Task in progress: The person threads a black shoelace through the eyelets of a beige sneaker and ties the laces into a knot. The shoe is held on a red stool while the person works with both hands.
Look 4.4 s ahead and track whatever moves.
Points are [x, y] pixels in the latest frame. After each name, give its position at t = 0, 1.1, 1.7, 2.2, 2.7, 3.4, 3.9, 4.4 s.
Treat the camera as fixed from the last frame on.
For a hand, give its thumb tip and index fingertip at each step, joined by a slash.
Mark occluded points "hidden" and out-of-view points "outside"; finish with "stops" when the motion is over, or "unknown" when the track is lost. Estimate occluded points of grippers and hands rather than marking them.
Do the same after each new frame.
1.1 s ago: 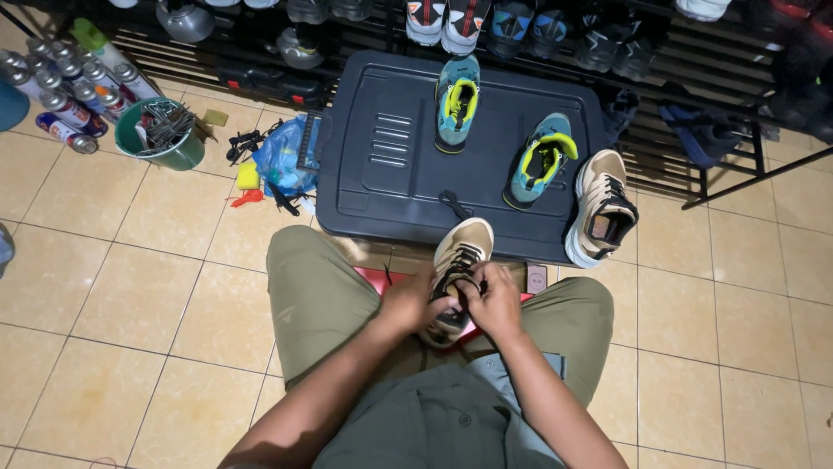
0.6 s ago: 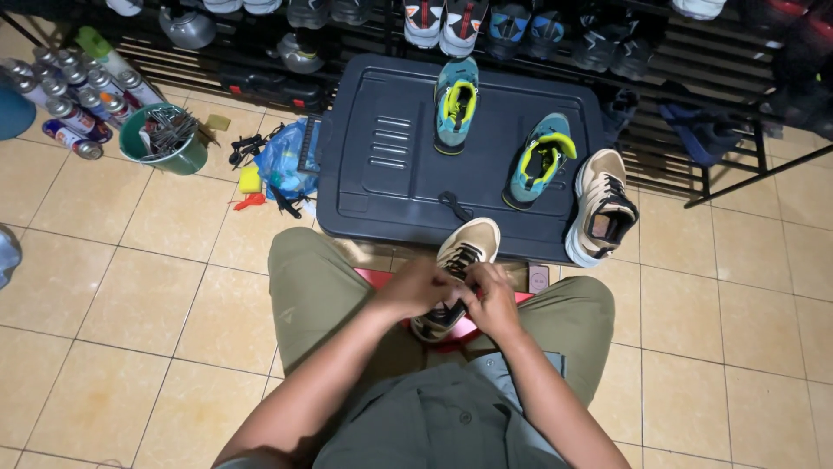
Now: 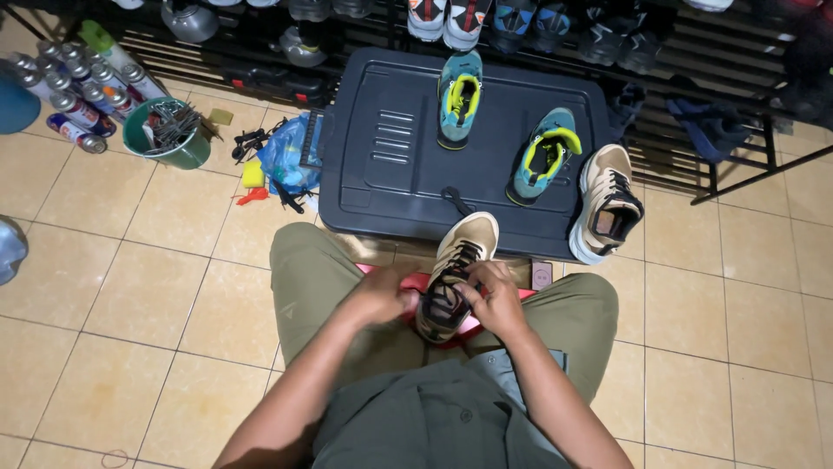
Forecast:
black shoelace: [456, 267] [457, 265] [453, 268] [455, 265] [457, 266] [457, 265] [463, 264] [472, 262]
left hand: [418, 300]/[422, 279] [443, 299]/[435, 297] [426, 319]/[420, 298] [443, 289]/[442, 278] [438, 302]/[439, 270] [436, 300]/[433, 277] [442, 280]/[446, 267] [455, 289]/[443, 266]
right hand: [457, 286]/[471, 286] [453, 289]/[469, 291] [453, 289]/[471, 291] [452, 290]/[469, 292] [454, 291]/[469, 292] [454, 291]/[470, 291] [454, 290]/[470, 292] [481, 288]/[484, 282]

